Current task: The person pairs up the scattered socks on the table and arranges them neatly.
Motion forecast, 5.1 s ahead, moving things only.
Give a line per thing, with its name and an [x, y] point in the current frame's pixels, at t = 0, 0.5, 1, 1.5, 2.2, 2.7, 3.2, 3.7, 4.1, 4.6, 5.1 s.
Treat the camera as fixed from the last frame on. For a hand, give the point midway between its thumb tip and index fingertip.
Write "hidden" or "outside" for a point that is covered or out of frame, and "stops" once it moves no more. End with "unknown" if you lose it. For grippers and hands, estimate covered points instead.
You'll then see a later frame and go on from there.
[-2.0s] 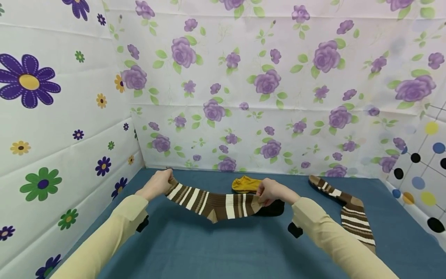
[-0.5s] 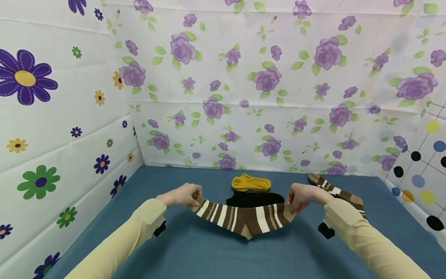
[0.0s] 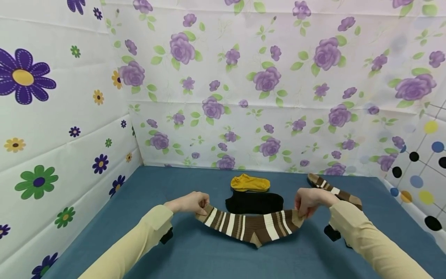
brown and white striped sock: [350, 199] [350, 199] [350, 199] [350, 199] [350, 199] [350, 199] [343, 197] [341, 203] [343, 215] [343, 212] [342, 210]
left hand: [204, 209] [209, 212] [208, 212] [207, 208] [214, 206] [224, 206] [233, 207] [242, 209] [261, 213] [280, 213] [306, 227]
right hand: [294, 212] [298, 214] [298, 215] [296, 211] [316, 209] [332, 214] [336, 219] [328, 223] [326, 208] [329, 199] [327, 195]

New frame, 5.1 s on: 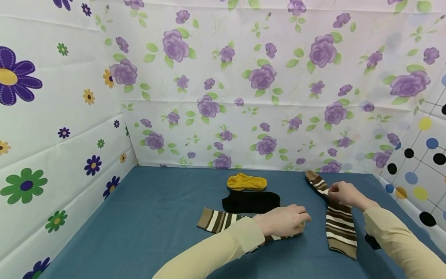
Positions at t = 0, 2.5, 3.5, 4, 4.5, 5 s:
brown and white striped sock: [339, 212] [349, 217] [342, 219] stops
left hand: [303, 226] [323, 239] [317, 239] [315, 236] [316, 237] [323, 235]
right hand: [324, 193] [328, 193] [317, 185] [318, 188] [322, 192] [326, 190]

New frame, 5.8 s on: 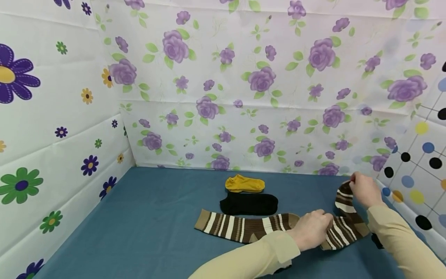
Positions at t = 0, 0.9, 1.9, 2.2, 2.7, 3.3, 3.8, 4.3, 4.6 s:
brown and white striped sock: [350, 219] [336, 205] [314, 194] [306, 192] [294, 187] [282, 185] [274, 184] [264, 181] [260, 184]
left hand: [321, 226] [317, 209] [287, 187] [275, 181] [257, 175] [242, 171] [232, 168] [219, 164] [215, 166]
right hand: [345, 181] [347, 169] [337, 161] [334, 160] [329, 160] [319, 158] [312, 155] [306, 157] [303, 159]

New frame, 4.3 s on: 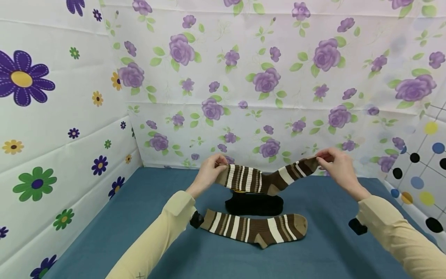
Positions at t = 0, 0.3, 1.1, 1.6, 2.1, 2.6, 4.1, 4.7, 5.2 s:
brown and white striped sock: [269, 181] [265, 184] [258, 197] [257, 211] [258, 223] [258, 226] stops
left hand: [225, 164] [220, 166] [212, 175] [212, 185] [215, 193] [215, 195] [212, 205] [223, 217] [224, 220]
right hand: [311, 157] [308, 159] [301, 173] [299, 185] [302, 198] [301, 205] [300, 213] [280, 217] [280, 229]

